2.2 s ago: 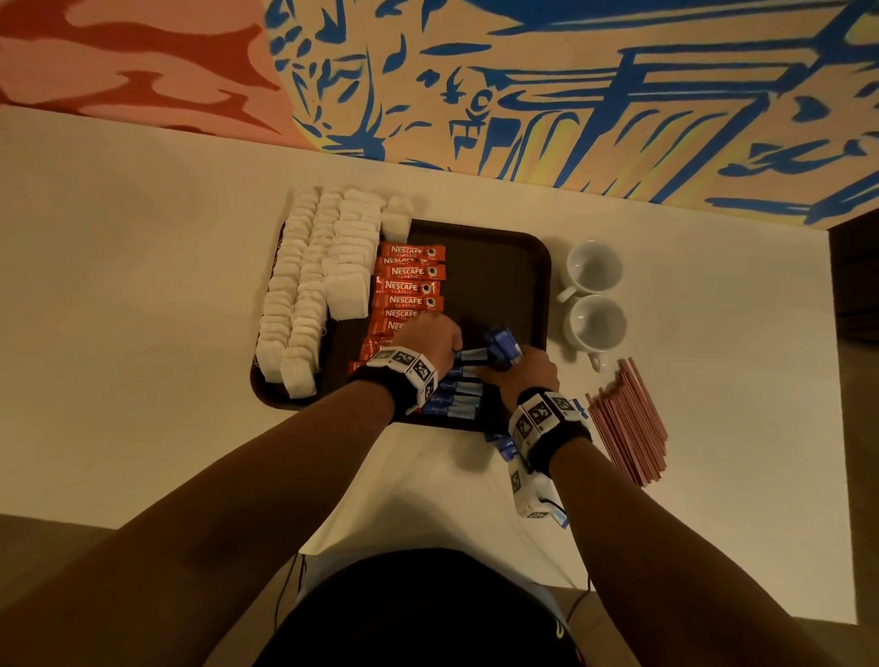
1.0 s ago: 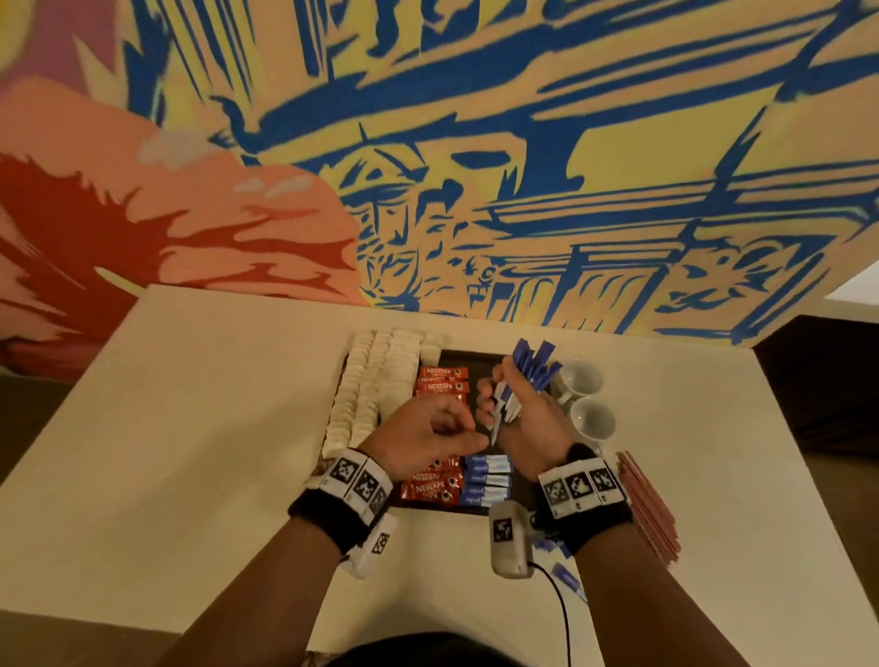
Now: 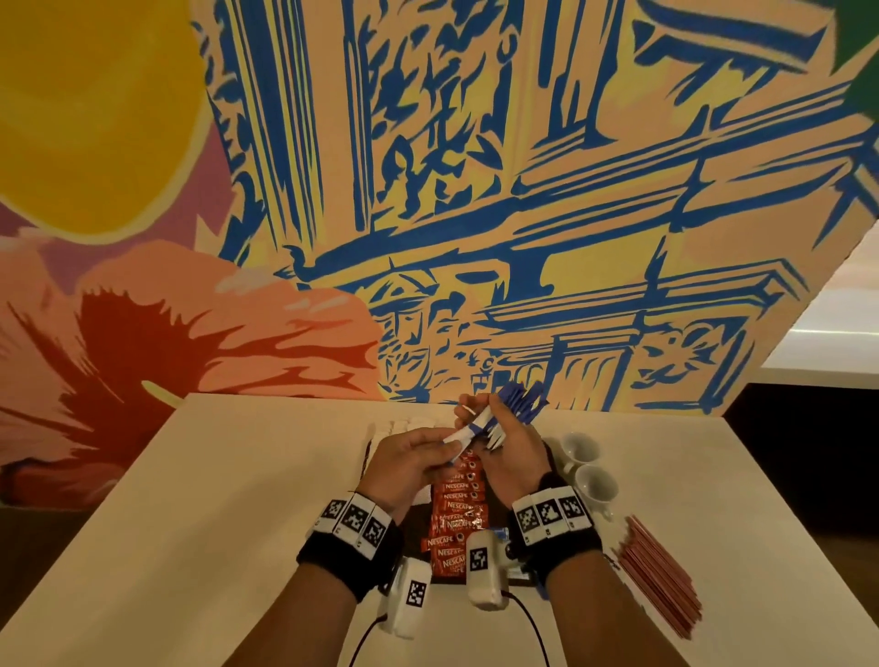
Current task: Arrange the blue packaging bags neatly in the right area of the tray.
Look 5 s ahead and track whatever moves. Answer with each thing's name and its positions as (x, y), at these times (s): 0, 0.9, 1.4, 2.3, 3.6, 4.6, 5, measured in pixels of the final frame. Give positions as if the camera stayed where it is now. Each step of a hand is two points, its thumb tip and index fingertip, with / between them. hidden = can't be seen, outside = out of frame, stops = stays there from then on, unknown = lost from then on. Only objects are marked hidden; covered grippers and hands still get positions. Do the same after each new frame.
bunch of blue sachets: (514, 408) (493, 394) (475, 402) (486, 424) (541, 464) (541, 499) (531, 499)
blue sachet: (470, 430) hidden hidden (450, 458) (485, 450) (519, 492) (518, 499)
blue sachet: hidden hidden hidden (473, 466) (519, 481) (518, 516) (518, 519)
left hand: (458, 447)/(459, 437) (445, 426)/(453, 410) (443, 411)/(447, 414) (441, 434)/(446, 425) (462, 451)/(468, 448) (499, 495)/(510, 494) (504, 494)/(507, 494)
right hand: (489, 397)/(472, 403) (454, 395)/(451, 407) (440, 421)/(448, 422) (455, 436)/(473, 458) (527, 488)/(536, 494) (533, 514)/(552, 516) (524, 520)/(541, 515)

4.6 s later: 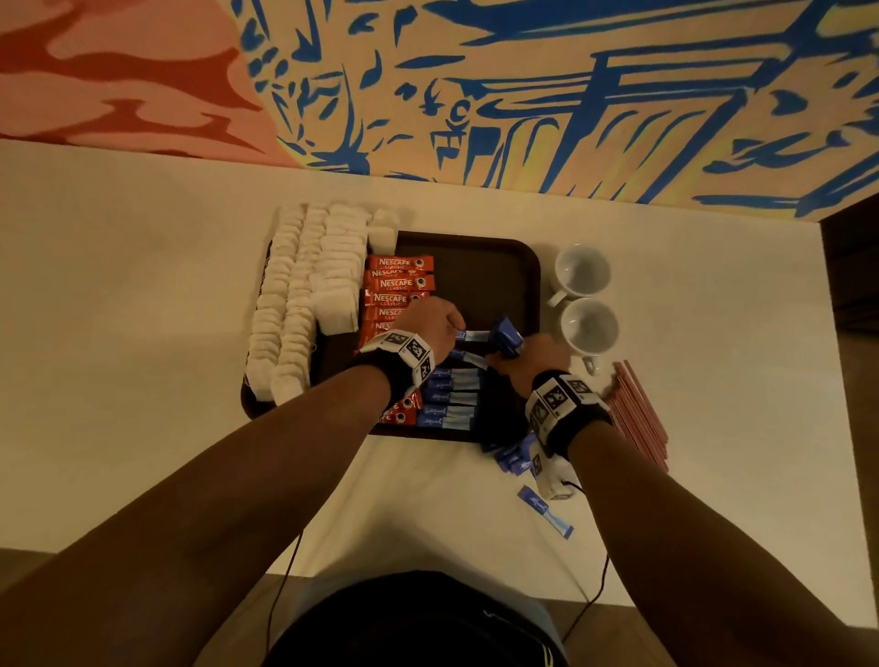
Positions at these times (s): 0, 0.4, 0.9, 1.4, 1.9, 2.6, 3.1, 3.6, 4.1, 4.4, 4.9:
bunch of blue sachets: (507, 337) (495, 331) (485, 332) (493, 330) (501, 325) (467, 332) (442, 343) (399, 337) (606, 260) (622, 313) (572, 347)
blue sachet: (474, 336) (471, 342) (467, 342) (471, 347) (461, 353) stops
blue sachet: hidden hidden hidden hidden hidden hidden (333, 388) (305, 410) (444, 402) (458, 405) (475, 399)
left hand: (449, 330)/(464, 330) (458, 326)/(463, 325) (461, 336)/(459, 336) (446, 345)/(462, 342) (451, 347)/(465, 340) (431, 335)/(447, 297) (336, 377)/(346, 328) (329, 339)/(336, 321) (375, 357)/(378, 331) (378, 349)/(385, 320) (418, 373)/(442, 362)
right hand: (492, 354)/(516, 359) (479, 359)/(505, 350) (477, 356)/(498, 346) (478, 357)/(494, 350) (481, 345)/(495, 346) (418, 363)/(422, 366) (373, 360)/(385, 365) (292, 395)/(368, 363) (543, 288)/(504, 277) (552, 315)/(531, 342) (504, 367)/(506, 367)

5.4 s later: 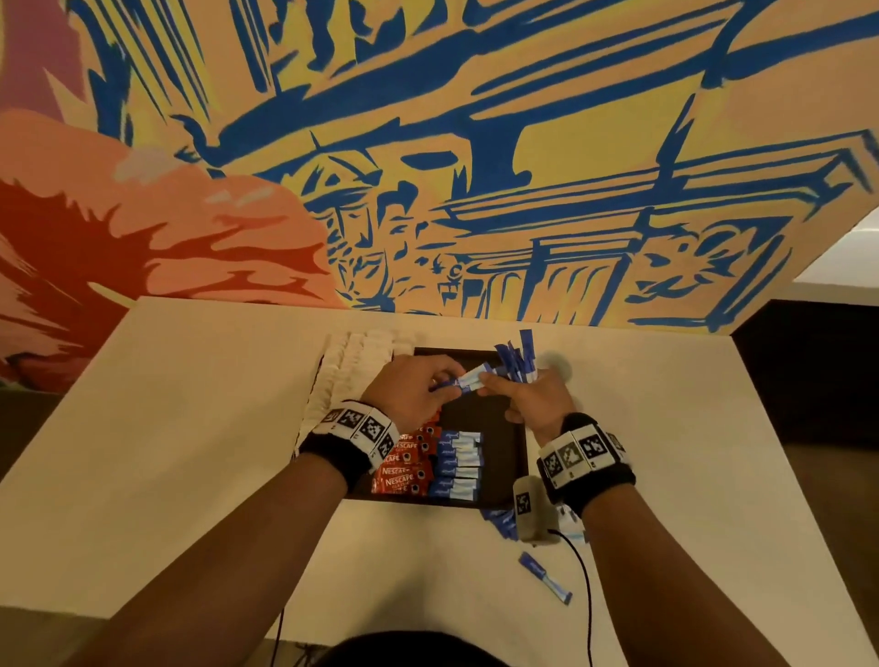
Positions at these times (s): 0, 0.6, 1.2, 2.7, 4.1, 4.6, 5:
bunch of blue sachets: (518, 360) (509, 403) (505, 408) (498, 388) (527, 412) (503, 394) (499, 371)
blue sachet: (468, 378) (452, 394) (470, 407) (460, 420) stops
blue sachet: (475, 385) (471, 413) (477, 419) (458, 421) hidden hidden hidden
blue sachet: hidden hidden hidden hidden (441, 433) (422, 401) (432, 391)
left hand: (460, 385)/(465, 370) (445, 396)/(445, 396) (462, 410)/(464, 401) (448, 377)/(456, 376) (423, 416)/(428, 396) (413, 397)/(413, 392) (412, 378)/(419, 379)
right hand: (483, 371)/(490, 376) (481, 416)/(493, 424) (495, 418)/(504, 426) (479, 394)/(480, 408) (483, 424)/(488, 431) (454, 410)/(457, 408) (456, 384)/(470, 394)

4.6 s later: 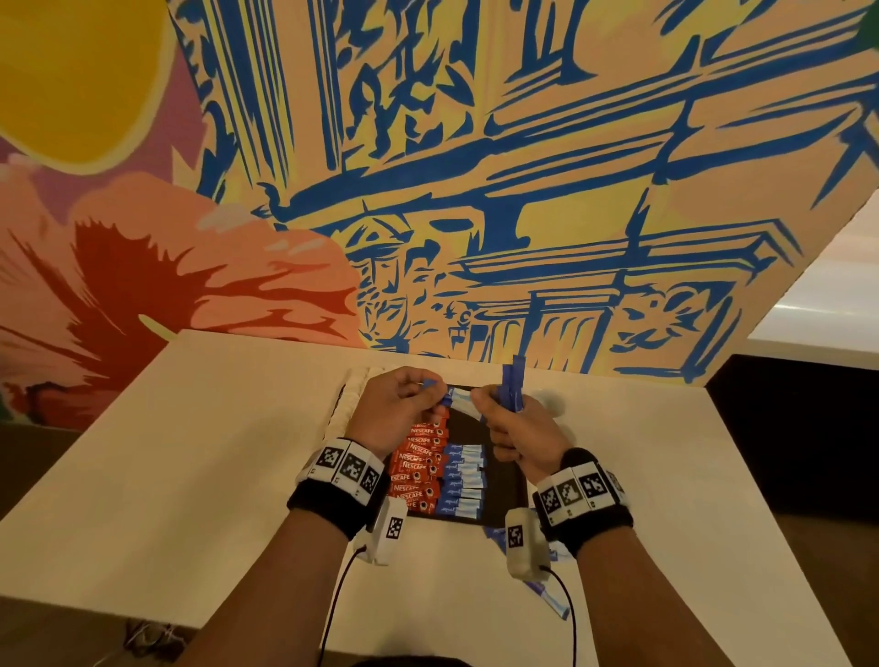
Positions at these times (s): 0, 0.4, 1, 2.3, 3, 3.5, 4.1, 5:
bunch of blue sachets: (511, 385) (507, 374) (507, 367) (514, 392) (544, 378) (520, 421) (498, 428) (500, 426)
blue sachet: (448, 391) (454, 386) (460, 377) (467, 379) (445, 364) (448, 398) (472, 418) (469, 430)
blue sachet: hidden hidden hidden hidden (490, 383) (482, 432) (468, 439) (467, 441)
left hand: (441, 387)/(440, 385) (440, 374)/(444, 377) (456, 378)/(463, 371) (453, 378)/(459, 385) (428, 377)/(435, 364) (440, 399)/(442, 398) (463, 418)/(464, 419) (457, 429)/(464, 431)
right hand: (474, 391)/(473, 401) (473, 381)/(483, 394) (477, 377)/(485, 387) (493, 384)/(496, 374) (517, 387)/(517, 398) (491, 431)/(508, 444) (487, 437)/(497, 441) (489, 434)/(498, 439)

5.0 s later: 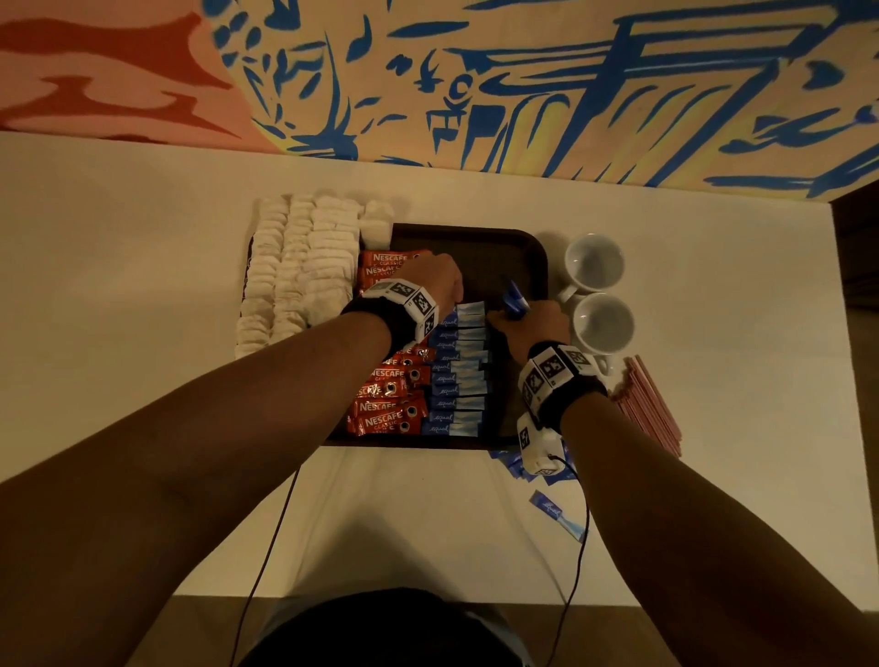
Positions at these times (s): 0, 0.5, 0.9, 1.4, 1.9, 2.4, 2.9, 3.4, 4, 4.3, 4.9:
bunch of blue sachets: (514, 298) (526, 291) (546, 373) (556, 534) (686, 476) (726, 459) (716, 470) (731, 376) (578, 301) (556, 288) (530, 270)
blue sachet: hidden hidden hidden (536, 508) (494, 556) (602, 533) (560, 495) (533, 369) (423, 241) (451, 271) (472, 272)
blue sachet: hidden hidden hidden hidden hidden hidden hidden (567, 398) (503, 311) (490, 298) (474, 290)
left hand: (447, 303)/(458, 308) (478, 269)/(484, 260) (504, 400)/(519, 331) (525, 525)/(542, 490) (411, 513)/(445, 528) (532, 617)/(600, 614) (530, 515)/(523, 465) (465, 412)/(469, 395) (380, 269)/(391, 257) (417, 281)/(429, 283) (451, 261)/(450, 270)
right hand: (496, 312)/(509, 316) (486, 307)/(482, 309) (499, 404)/(483, 421) (481, 568)/(467, 532) (607, 443)/(609, 496) (609, 453)/(543, 446) (575, 439)/(650, 517) (623, 387)/(608, 373) (539, 318)/(533, 303) (516, 296)/(518, 296) (494, 285)/(500, 278)

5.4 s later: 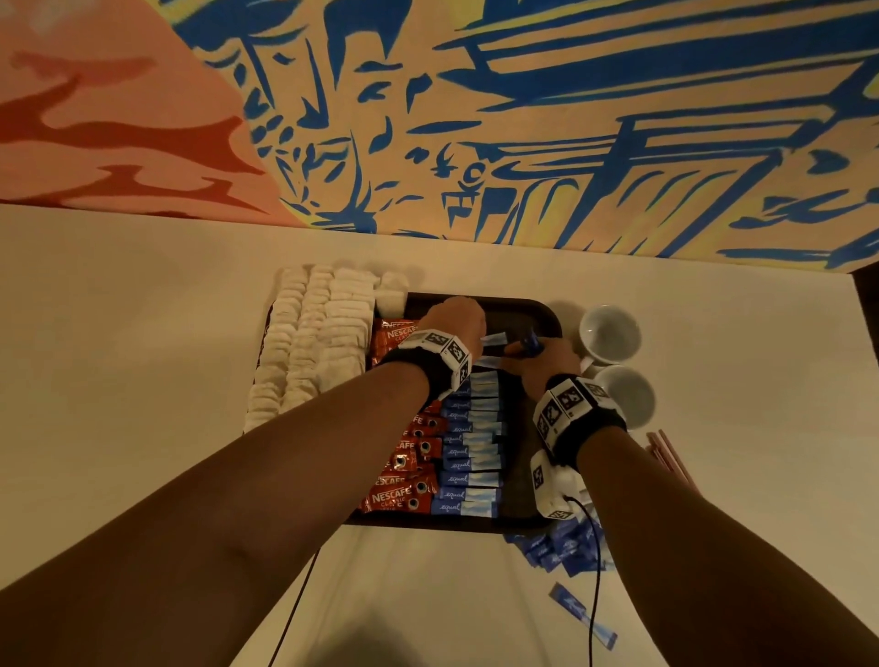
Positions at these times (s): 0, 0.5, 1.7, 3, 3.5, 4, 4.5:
bunch of blue sachets: (532, 344) (526, 344) (569, 413) (684, 590) (651, 531) (587, 415) (556, 340)
blue sachet: hidden hidden (515, 413) outside (477, 567) (425, 377) (443, 300)
blue sachet: hidden hidden hidden hidden (614, 528) (537, 422) (513, 354)
left hand: (474, 338)/(476, 336) (466, 349)/(468, 341) (513, 413)/(512, 389) outside (413, 579)/(439, 573) (373, 392)/(387, 384) (405, 312)/(416, 311)
right hand: (500, 358)/(508, 353) (501, 359)/(503, 353) (509, 433)/(496, 443) (582, 602)/(584, 611) (623, 536)/(558, 507) (556, 433)/(549, 434) (534, 365)/(526, 354)

